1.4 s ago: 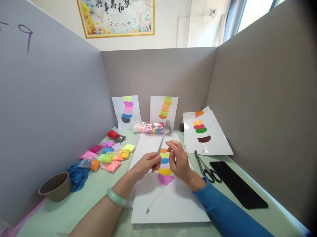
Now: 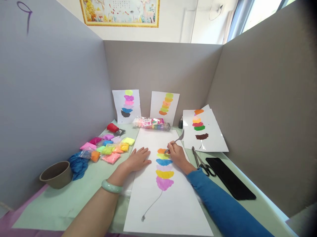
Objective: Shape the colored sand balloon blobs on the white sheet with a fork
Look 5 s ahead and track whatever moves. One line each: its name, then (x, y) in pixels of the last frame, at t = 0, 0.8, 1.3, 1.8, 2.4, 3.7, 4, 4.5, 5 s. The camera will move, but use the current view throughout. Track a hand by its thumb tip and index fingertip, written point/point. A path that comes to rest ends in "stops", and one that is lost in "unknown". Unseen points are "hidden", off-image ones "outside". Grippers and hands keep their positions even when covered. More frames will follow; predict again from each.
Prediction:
metal fork: (175, 142) (171, 144) (173, 143) (172, 144) stops

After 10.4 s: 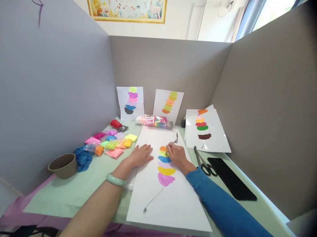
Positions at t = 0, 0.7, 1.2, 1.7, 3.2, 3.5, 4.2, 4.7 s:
metal fork: (172, 144) (178, 140) (176, 143) (184, 140) (166, 145) (190, 146) (189, 138) (186, 142)
white sheet with orange, blue, yellow and pink balloon blobs: (167, 173) (166, 170) (166, 166) (166, 164) (166, 164) (166, 164) (164, 160) (164, 159)
right hand: (168, 146)/(168, 150) (173, 142)/(171, 148) (171, 144)/(170, 149) (178, 139)/(176, 144) (170, 144)/(171, 146) (179, 137)/(177, 141) (181, 136)/(180, 140) (178, 145)/(177, 147)

